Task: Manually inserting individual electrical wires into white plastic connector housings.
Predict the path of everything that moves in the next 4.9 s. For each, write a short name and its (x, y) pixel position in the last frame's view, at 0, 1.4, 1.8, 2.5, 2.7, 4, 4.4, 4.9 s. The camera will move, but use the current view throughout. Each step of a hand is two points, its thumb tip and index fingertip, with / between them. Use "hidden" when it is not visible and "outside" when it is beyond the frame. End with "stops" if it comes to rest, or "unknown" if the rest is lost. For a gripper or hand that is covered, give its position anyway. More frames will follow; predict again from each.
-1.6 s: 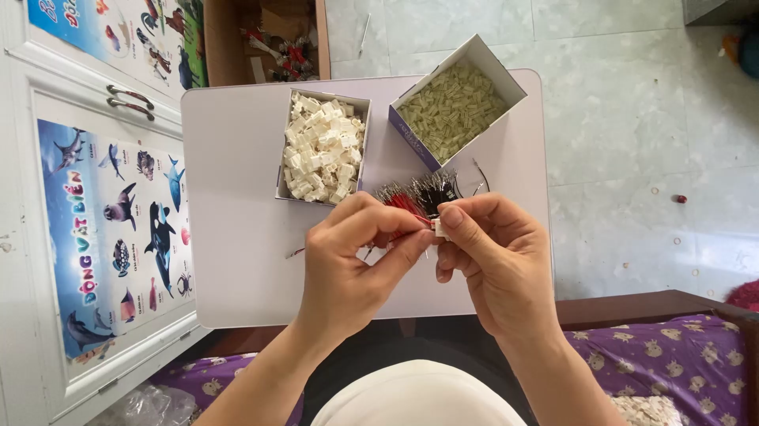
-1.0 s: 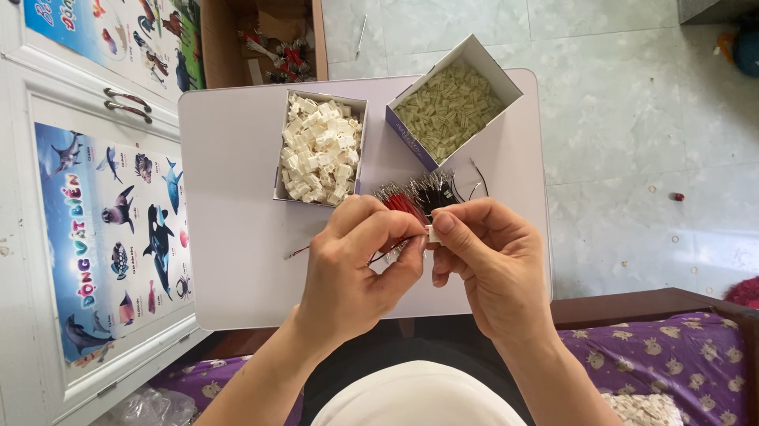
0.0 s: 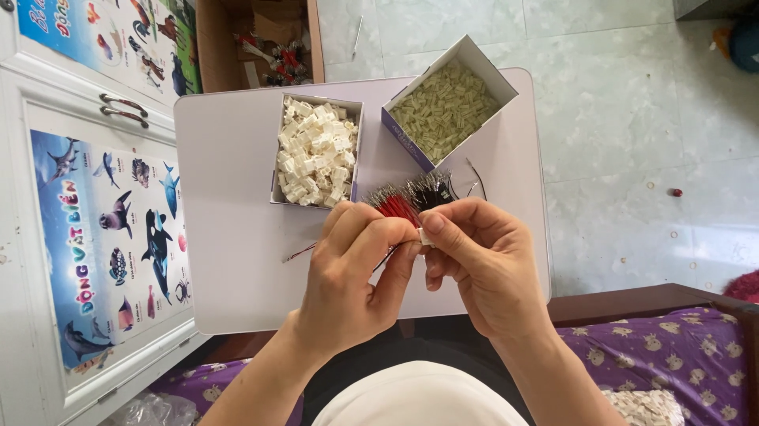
white plastic connector housing: (426, 235) (443, 258) (451, 242) (444, 277) (451, 269) (442, 269) (449, 257) (455, 278)
short red wire: hidden (416, 263) (421, 261) (429, 278) hidden hidden hidden (431, 273)
short black wire: (383, 260) hidden (430, 263) (424, 292) (422, 303) hidden hidden hidden
left hand: (412, 241)/(407, 241) (371, 261)/(375, 255) (383, 290)/(394, 270) (419, 304)/(394, 307) (420, 288)/(414, 278) (409, 289)/(400, 290) (419, 271)/(409, 271) (428, 302)/(412, 316)
right hand: (441, 220)/(432, 223) (445, 224)/(434, 247) (455, 213)/(441, 232) (447, 236)/(438, 263) (456, 234)/(448, 260) (455, 233)/(434, 247) (465, 231)/(446, 243) (470, 241)/(449, 265)

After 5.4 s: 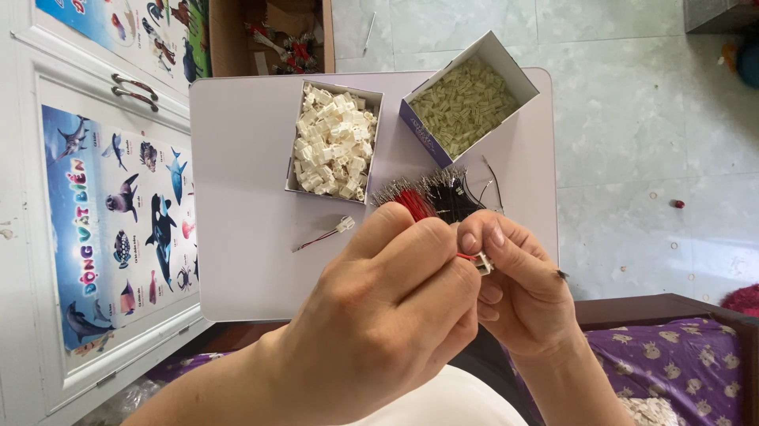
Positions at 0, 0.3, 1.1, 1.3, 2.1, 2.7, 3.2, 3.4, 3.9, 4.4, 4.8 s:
white plastic connector housing: (482, 263) (483, 262) (467, 250) (465, 252) (461, 248) (471, 260) stops
short red wire: (466, 257) (466, 256) (452, 244) (446, 246) (453, 243) (442, 254) (446, 257) (447, 255) (454, 256) stops
left hand: (474, 288)/(450, 308) (477, 283)/(448, 308) (473, 284)/(446, 304) (462, 266)/(453, 282) (467, 277)/(457, 282) (453, 273)/(453, 272) (474, 303)/(467, 305) (470, 296)/(459, 304) (474, 292)/(460, 303) (468, 301)/(454, 312) (476, 295)/(462, 306)
right hand: (499, 227)/(481, 249) (499, 226)/(480, 248) (485, 218)/(466, 235) (484, 217)/(465, 237) (482, 216)/(463, 231) (491, 222)/(469, 244) (491, 226)/(472, 249) stops

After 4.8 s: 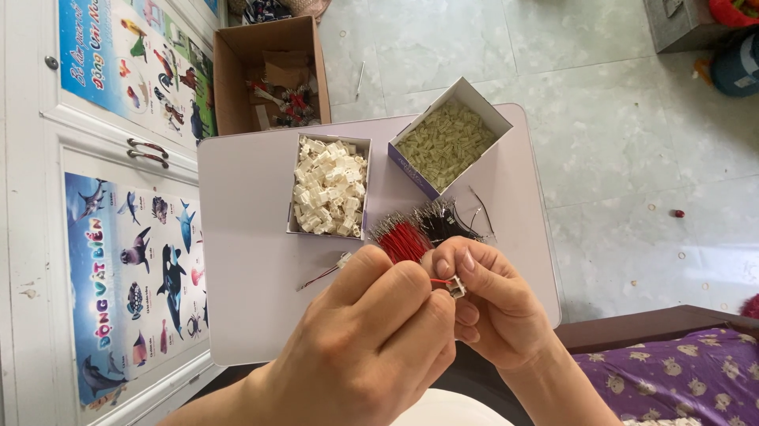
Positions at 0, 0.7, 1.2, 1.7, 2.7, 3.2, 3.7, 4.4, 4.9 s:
white plastic connector housing: (454, 286) (467, 290) (473, 286) (456, 268) (450, 296) (437, 274) (420, 334) (433, 308) (441, 290)
short red wire: (439, 280) (440, 288) (448, 297) (422, 254) (416, 287) (412, 266) (383, 360) (391, 350) (405, 285)
short black wire: hidden hidden (436, 302) (418, 314) (390, 332) (380, 328) (378, 293) (368, 299) (359, 305)
left hand: (445, 315)/(429, 326) (447, 323)/(445, 316) (460, 317)/(449, 325) (437, 284)/(421, 281) (391, 288)/(386, 284) (389, 266)/(393, 269) (365, 237)/(355, 256) (310, 229)/(303, 212) (382, 305)/(369, 305)
right hand: (468, 249)/(452, 273) (475, 252)/(463, 278) (483, 249)/(465, 272) (472, 238)/(454, 252) (454, 266)/(442, 265) (451, 251)/(435, 247) (417, 311)/(405, 313) (426, 293)/(416, 304) (451, 259)/(440, 274)

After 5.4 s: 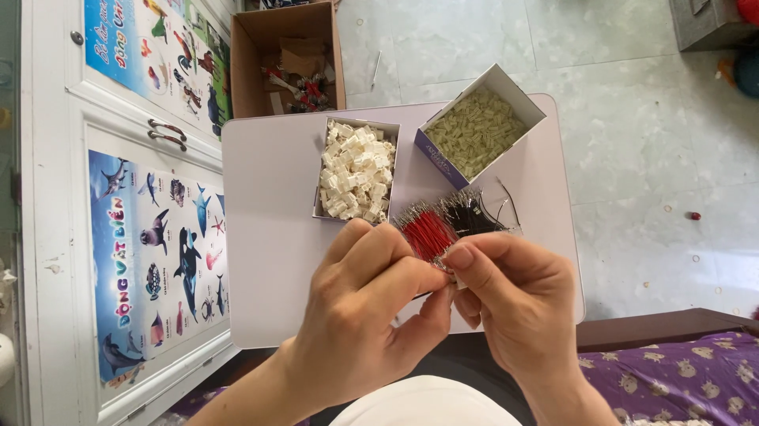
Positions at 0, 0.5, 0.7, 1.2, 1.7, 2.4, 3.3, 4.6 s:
white plastic connector housing: (459, 282) (464, 270) (457, 270) (439, 264) (439, 260) (440, 253) hidden (428, 254)
short red wire: (417, 283) (397, 294) (395, 302) (420, 292) (407, 296) (426, 259) (451, 221) (390, 295)
short black wire: (421, 295) (412, 280) (418, 279) (403, 293) (405, 303) (384, 267) hidden (374, 262)
left hand: (440, 290)/(432, 288) (446, 287)/(443, 271) (443, 279)/(442, 267) (358, 191)/(423, 190) (422, 229)/(444, 182) (415, 260)/(414, 245) (371, 280)/(366, 273) (402, 264)/(398, 250)
right hand: (468, 255)/(455, 255) (483, 241)/(466, 246) (473, 244)/(457, 245) (411, 255)/(412, 233) (421, 246)/(418, 245) (444, 227)/(447, 225) (472, 228)/(465, 221) (440, 244)/(430, 237)

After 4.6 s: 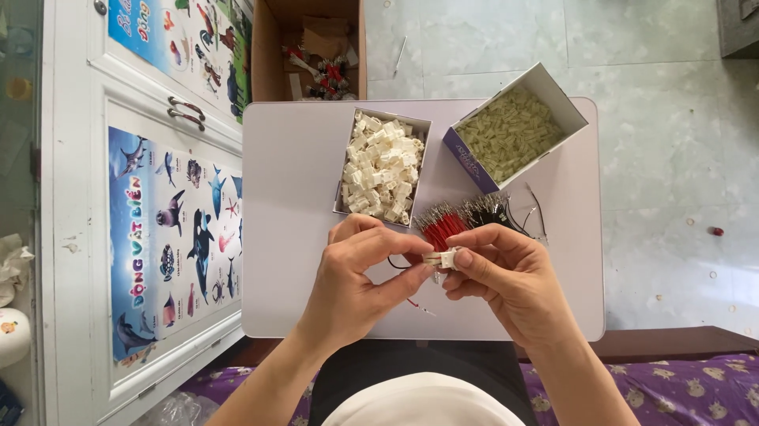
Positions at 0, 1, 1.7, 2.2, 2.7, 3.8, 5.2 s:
white plastic connector housing: (448, 258) (421, 281) (387, 250) stops
short red wire: (409, 298) (399, 288) (362, 265) stops
short black wire: (395, 264) (399, 291) (362, 263) stops
left hand: (429, 271)/(427, 256) (375, 303)/(379, 304) (357, 267)/(346, 253) (400, 248)/(397, 243) (476, 247)/(470, 229) (486, 226)/(486, 218) (497, 226)/(496, 220)
right hand: (467, 252)/(457, 244) (432, 268)/(422, 267) (477, 145)/(477, 131) (375, 172)/(383, 163) (533, 226)/(523, 223) (540, 228)/(540, 225) (517, 213)/(519, 216)

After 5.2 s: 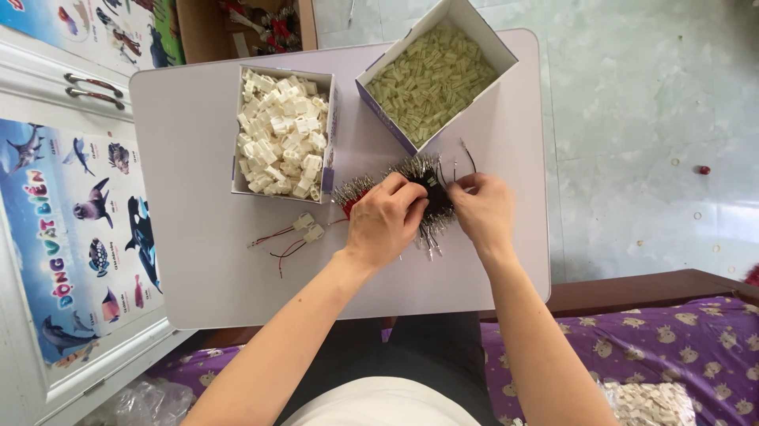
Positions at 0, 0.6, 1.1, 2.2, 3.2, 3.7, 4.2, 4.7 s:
white plastic connector housing: hidden (462, 220) (432, 246) (405, 273) (405, 273) (396, 275) (378, 276) (400, 245)
short black wire: hidden (413, 214) (316, 304) (309, 339) (321, 320) (334, 315) (313, 304) (357, 284)
left hand: (424, 202)/(422, 195) (413, 218)/(421, 212) (360, 288)/(354, 280) (349, 335)/(342, 318) (324, 316)/(309, 322) (340, 313)/(322, 316) (337, 299)/(327, 299) (290, 190)/(290, 191)
right hand: (454, 184)/(459, 185) (468, 232)/(446, 199) (457, 248)/(426, 226) (421, 286)/(408, 240) (421, 288)/(410, 246) (412, 288)/(401, 246) (392, 286)/(381, 246) (414, 248)/(402, 228)

